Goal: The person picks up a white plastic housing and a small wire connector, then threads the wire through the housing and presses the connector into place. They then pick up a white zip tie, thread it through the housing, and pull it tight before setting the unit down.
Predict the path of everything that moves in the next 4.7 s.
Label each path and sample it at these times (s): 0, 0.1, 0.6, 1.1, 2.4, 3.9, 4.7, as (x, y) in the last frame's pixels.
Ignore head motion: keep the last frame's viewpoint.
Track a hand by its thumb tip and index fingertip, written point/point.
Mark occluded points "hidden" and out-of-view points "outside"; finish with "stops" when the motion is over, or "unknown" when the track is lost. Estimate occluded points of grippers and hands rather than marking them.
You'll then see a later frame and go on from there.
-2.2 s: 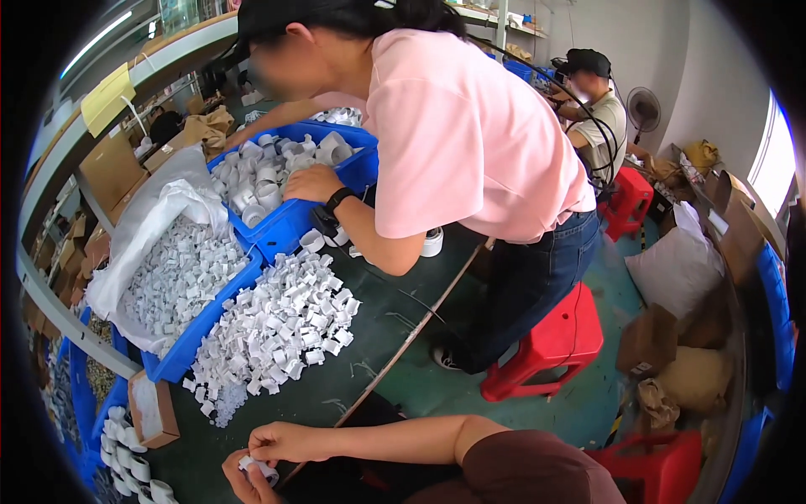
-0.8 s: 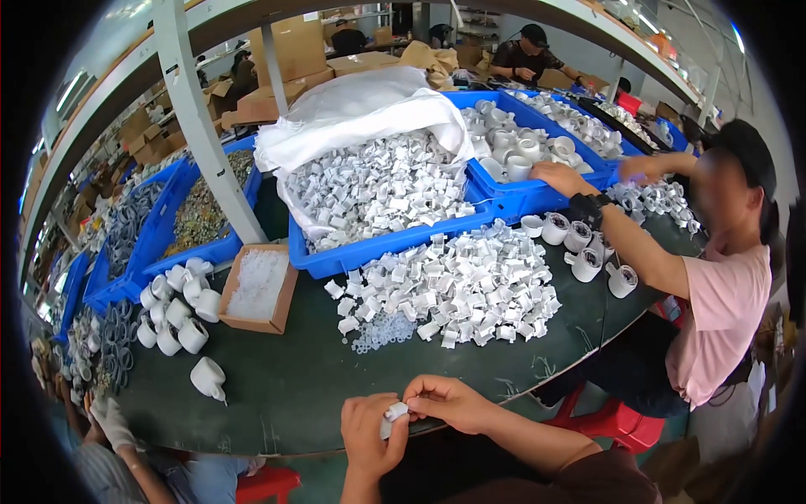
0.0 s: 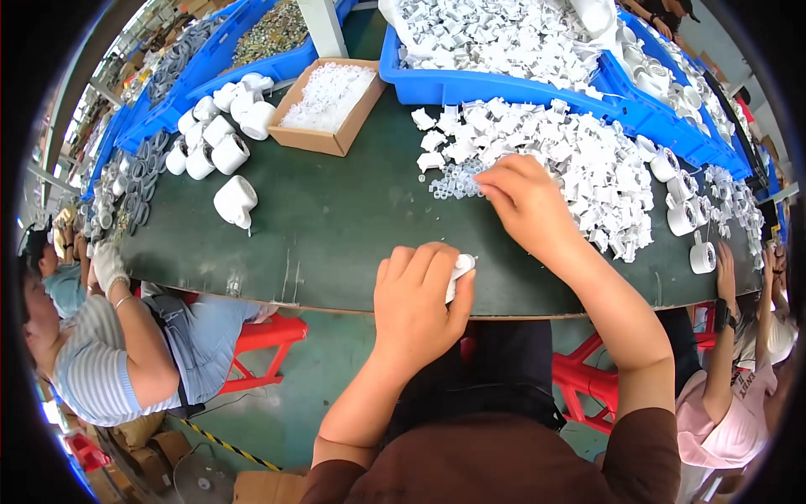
white plastic housing with wire: (458, 273) (467, 270) (447, 278) (468, 279) (451, 273) (222, 189) (222, 189)
white plastic housing with wire: (664, 165) (664, 165) (664, 165) (664, 165) (664, 165) (665, 185) (660, 187)
white plastic housing with wire: (680, 188) (680, 188) (680, 188) (680, 188) (680, 188) hidden (670, 224)
left hand: (461, 274)/(456, 261) (468, 272)/(465, 258) (446, 278)/(446, 262) (461, 286)/(458, 270) (472, 278)/(465, 265) (379, 244)/(371, 206) (380, 246)/(375, 214)
right hand: (489, 190)/(484, 182) (490, 189)/(485, 183) (474, 199)/(471, 186) (495, 259)/(483, 249) (482, 262)/(474, 254) (649, 180)/(655, 164) (682, 189)/(677, 188)

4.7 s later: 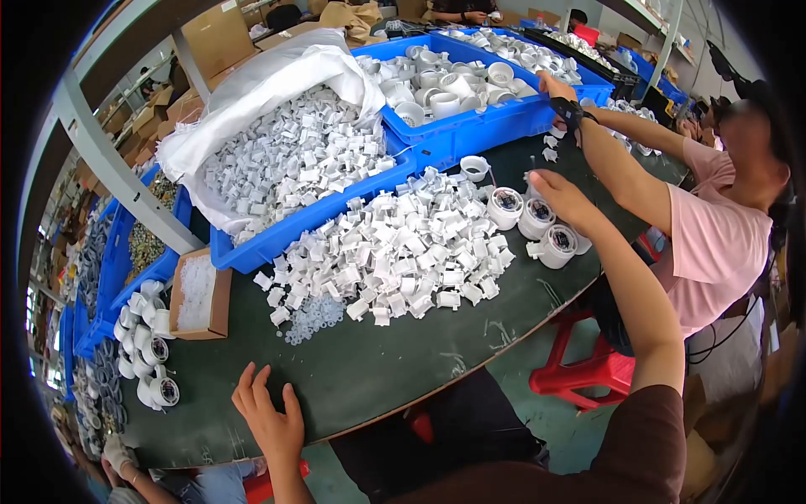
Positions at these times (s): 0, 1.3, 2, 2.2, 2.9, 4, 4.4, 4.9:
white plastic housing with wire: (581, 241) (581, 241) (580, 217) (531, 274) (321, 398) (337, 412) (332, 414) (329, 418)
white plastic housing with wire: (536, 218) (515, 219) stops
left hand: (284, 391)/(267, 371) (282, 388)/(267, 371) (282, 390)/(269, 375) (286, 390)/(284, 381) (329, 401)/(299, 377) (347, 401)/(344, 390) (346, 396)/(342, 391) (339, 400)/(337, 394)
right hand: (534, 174)/(535, 172) (551, 195)/(543, 180) (572, 240)/(580, 191) (514, 306)/(522, 241) (342, 403)/(327, 372) (357, 386)/(354, 388) (371, 383)/(361, 378) (394, 323)/(381, 315)

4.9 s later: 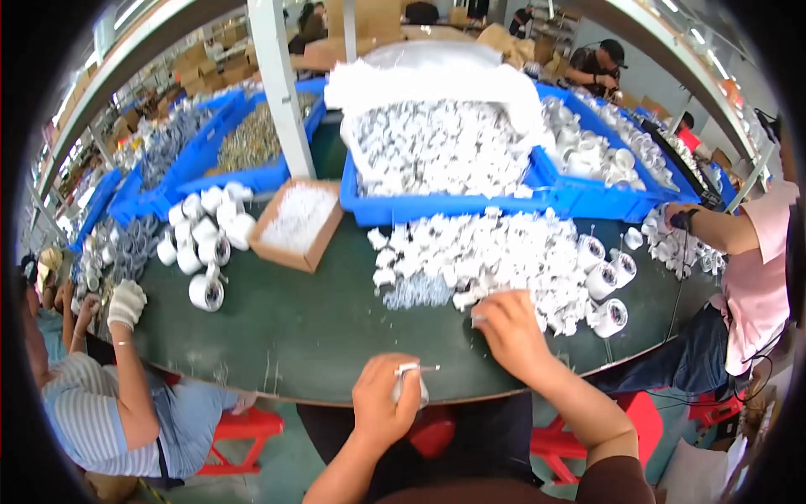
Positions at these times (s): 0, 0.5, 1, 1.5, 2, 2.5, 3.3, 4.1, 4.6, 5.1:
white plastic housing with wire: (409, 384) (430, 398) (407, 371) (415, 367) (416, 374) (404, 389) (415, 375) (415, 375) (413, 378) (408, 375)
small white plastic connector: (479, 318) (442, 364) (430, 364) (421, 364) (422, 372) (403, 374) (422, 365) (422, 364) (414, 369) (411, 364)
left hand: (413, 372)/(414, 366) (435, 386)/(437, 374) (413, 363)/(411, 349) (413, 373)/(418, 351) (416, 377)/(419, 361) (407, 382)/(407, 365) (421, 375)/(415, 359) (417, 375)/(412, 360) stops
right hand: (483, 323)/(479, 310) (444, 373)/(436, 352) (437, 380)/(425, 349) (417, 382)/(419, 353) (422, 387)/(419, 361) (422, 379)/(418, 366) (439, 296)/(437, 291) (446, 318)/(441, 310) (426, 366)/(419, 359) (422, 360)/(412, 356)

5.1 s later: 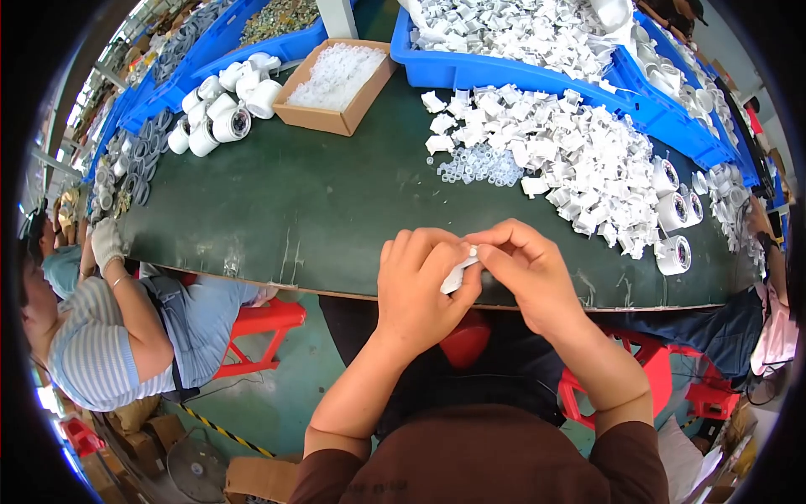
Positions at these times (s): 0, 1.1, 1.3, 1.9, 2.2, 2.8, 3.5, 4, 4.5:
white plastic housing with wire: (458, 270) (180, 158) stops
white plastic housing with wire: (673, 255) (655, 261) (539, 257) (466, 272) (453, 260) (452, 266) (449, 271) (445, 260) (448, 251)
small white plastic connector: hidden hidden hidden hidden hidden hidden (526, 190) (480, 260) (458, 254)
left hand: (466, 269)/(464, 254) (468, 284)/(475, 251) (508, 302)/(493, 232) (464, 279)/(459, 251) (461, 260)/(458, 245) (464, 262)/(462, 250) (458, 262)/(457, 256) (454, 251)/(454, 235) (447, 265)/(451, 235)
right hand: (482, 252)/(471, 246) (638, 273)/(664, 236) (512, 287)/(548, 228) (482, 269)/(477, 258) (487, 252)/(485, 241) (477, 258)/(477, 253) (542, 199)/(528, 180) (486, 276)/(476, 241) (459, 278)/(461, 243)

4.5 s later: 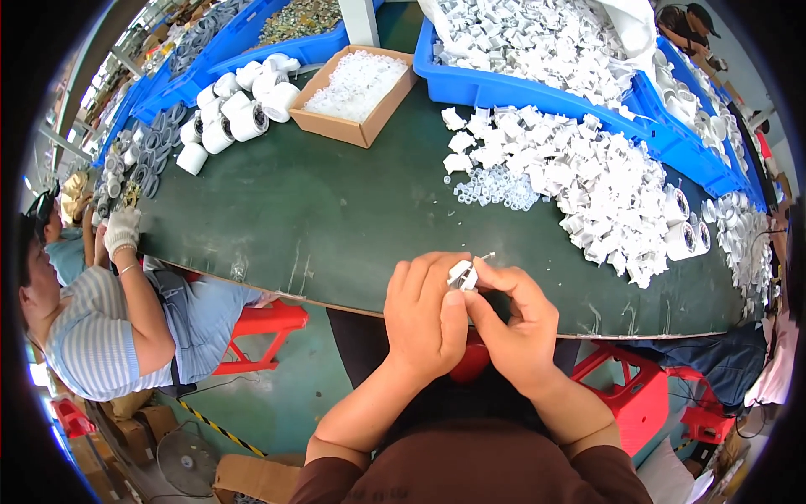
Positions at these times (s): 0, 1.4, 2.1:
white plastic housing with wire: (460, 277) (457, 285) (490, 300)
small white plastic connector: (469, 278) (463, 273) (495, 290)
left hand: (457, 289)/(462, 259) (466, 286)/(461, 268) (499, 301)/(493, 283)
right hand: (467, 301)/(471, 267) (455, 178)/(454, 176) (513, 287)/(504, 275)

